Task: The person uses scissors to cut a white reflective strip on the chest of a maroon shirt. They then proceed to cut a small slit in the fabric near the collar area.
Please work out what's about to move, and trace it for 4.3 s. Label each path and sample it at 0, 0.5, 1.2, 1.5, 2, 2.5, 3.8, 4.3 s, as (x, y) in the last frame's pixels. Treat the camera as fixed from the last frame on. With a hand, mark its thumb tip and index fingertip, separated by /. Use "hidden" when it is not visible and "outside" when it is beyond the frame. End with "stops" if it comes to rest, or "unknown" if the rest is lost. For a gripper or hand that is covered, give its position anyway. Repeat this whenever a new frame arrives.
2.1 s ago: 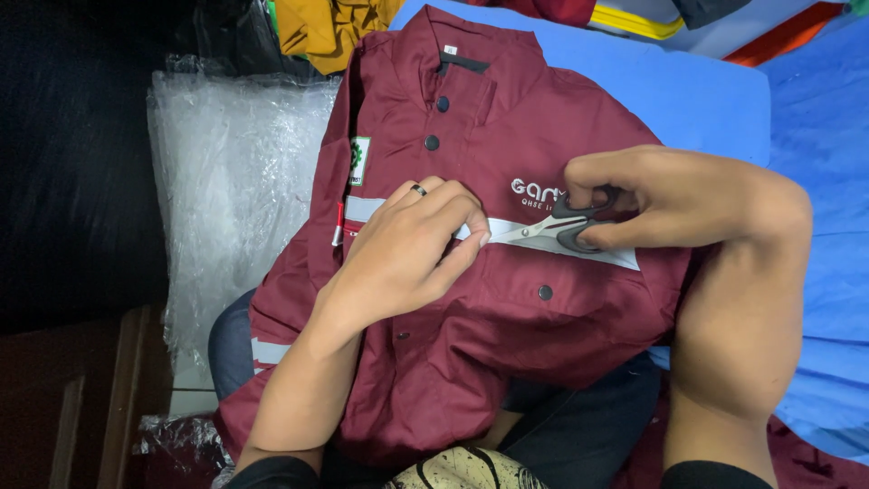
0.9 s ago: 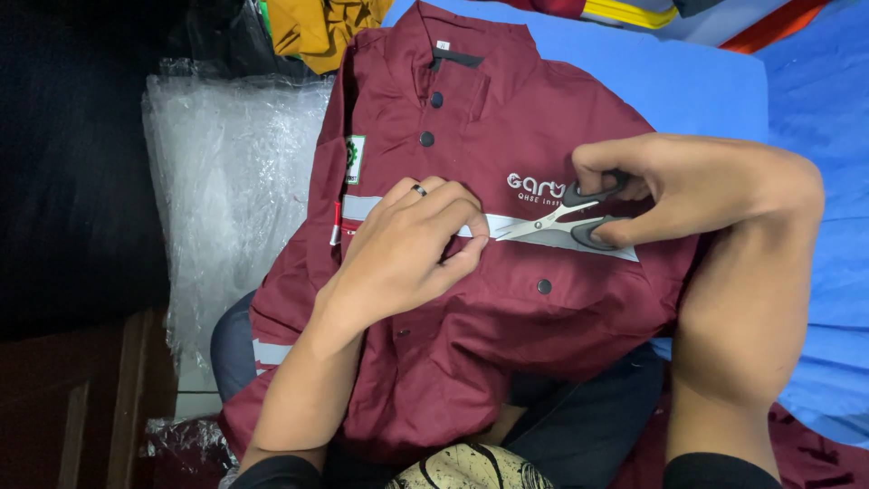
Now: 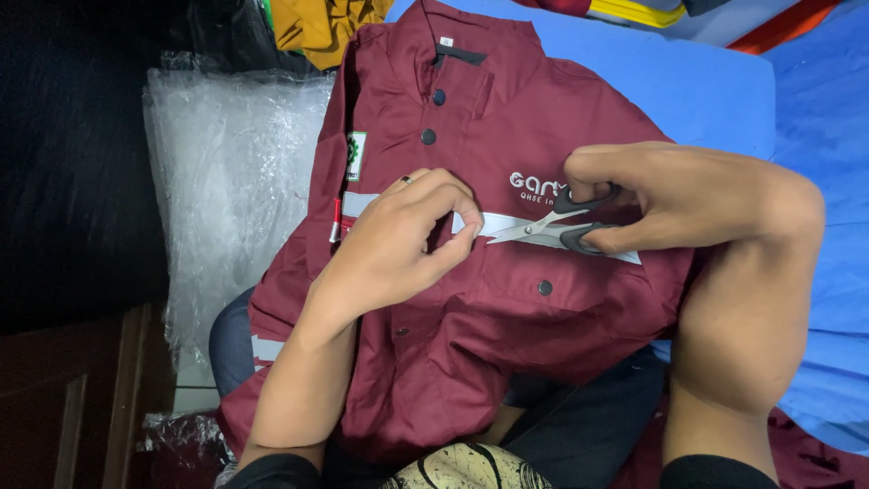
right hand: (586, 241)/(607, 215) (577, 234)/(598, 219) (594, 235)/(619, 214) (583, 230)/(597, 215) (576, 227)/(577, 211) (571, 221)/(577, 211) (572, 217)/(565, 207) (572, 216)/(565, 205)

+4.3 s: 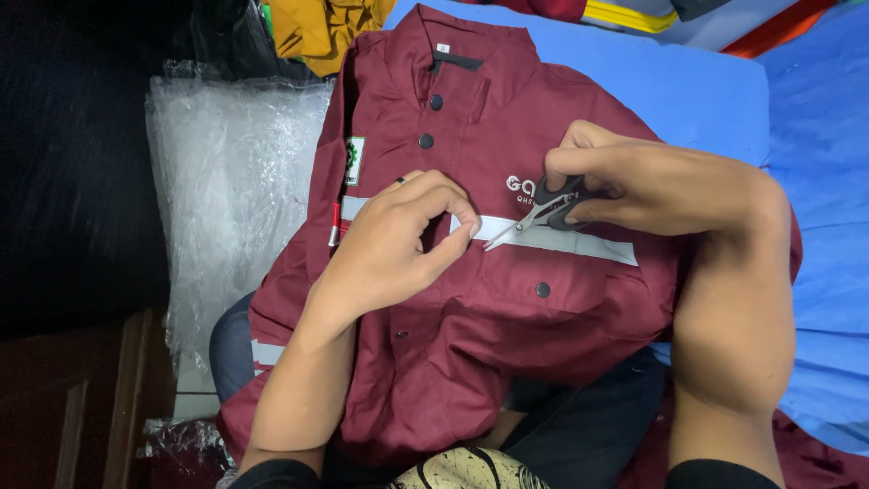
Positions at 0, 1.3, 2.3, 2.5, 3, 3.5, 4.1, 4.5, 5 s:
small black-handled scissors: (532, 217) (534, 219) (538, 126) (537, 124) (534, 118) (601, 166) (635, 260) (651, 281) (612, 323)
left hand: (469, 227)/(470, 233) (467, 226)/(470, 233) outside (563, 313)/(573, 248) (616, 318)/(623, 248) (559, 299)/(563, 282) (590, 291)/(583, 253) (566, 292)/(565, 274) (572, 270)/(582, 274)
right hand: (569, 219)/(562, 209) (566, 225)/(565, 215) (555, 151)/(554, 142) (557, 149)/(551, 139) (558, 143)/(555, 134) (619, 208)/(643, 198) (632, 295)/(654, 267) (631, 302)/(660, 287) (620, 368)/(655, 357)

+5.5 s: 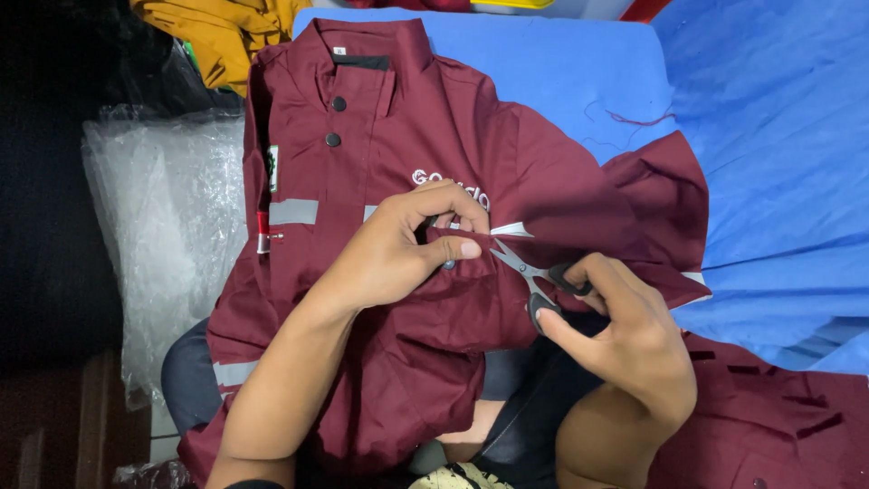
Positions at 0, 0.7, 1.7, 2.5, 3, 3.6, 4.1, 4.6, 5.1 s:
left hand: (483, 248)/(480, 240) (484, 245)/(490, 240) (477, 228)/(491, 242) (472, 232)/(489, 244) (472, 231)/(489, 245) (479, 236)/(490, 240) stops
right hand: (544, 314)/(573, 296) (548, 322)/(579, 305) (551, 318)/(573, 294) (543, 317)/(565, 291) (545, 317)/(566, 289) (542, 309)/(565, 289) (545, 306)/(570, 290) (542, 305)/(562, 288) (548, 297)/(567, 279)

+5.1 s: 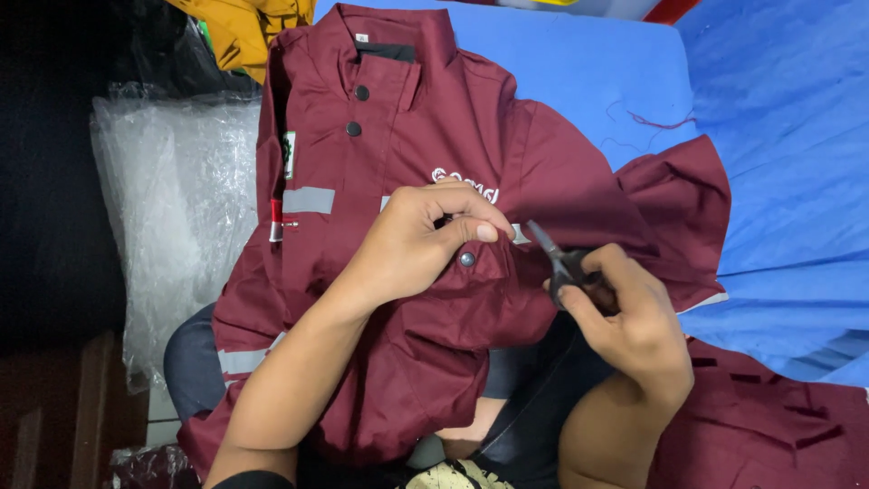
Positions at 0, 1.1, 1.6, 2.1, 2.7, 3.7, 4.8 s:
small black-handled scissors: (558, 259) (544, 266) stops

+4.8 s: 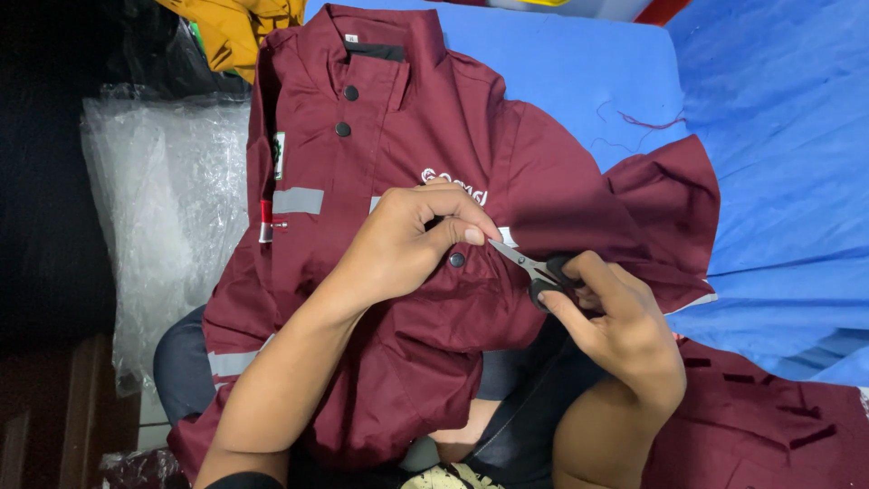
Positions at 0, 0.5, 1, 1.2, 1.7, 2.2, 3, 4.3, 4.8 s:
right hand: (547, 299)/(565, 279) (552, 305)/(576, 290) (547, 301)/(568, 285) (546, 300)/(566, 282) (555, 308)/(578, 281) (551, 300)/(570, 280) (550, 305)/(572, 283) (545, 308)/(570, 299) (559, 313)/(583, 303)

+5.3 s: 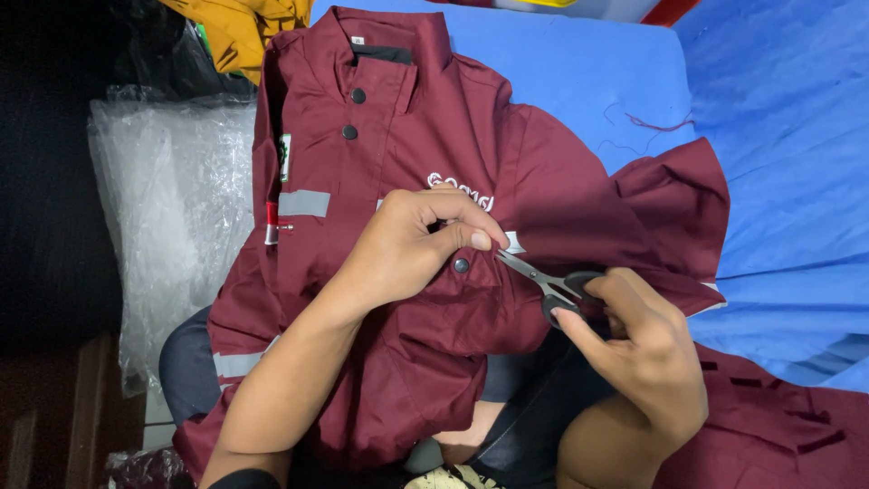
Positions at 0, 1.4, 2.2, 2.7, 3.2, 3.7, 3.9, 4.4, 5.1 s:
small black-handled scissors: (545, 283) (527, 292) (561, 303) (531, 294) (531, 294) (522, 292) (521, 291) (532, 293) (523, 290)
left hand: (492, 232)/(502, 242) (514, 256)/(506, 243) (494, 248)/(502, 248) (484, 241)/(499, 245) stops
right hand: (561, 312)/(586, 303) (527, 330)/(550, 332) (563, 341)/(587, 348) (541, 329)/(571, 331) (543, 331)/(579, 337) (531, 327)/(555, 324) (526, 324)/(554, 329) (539, 327)/(566, 332) (530, 322)/(558, 327)

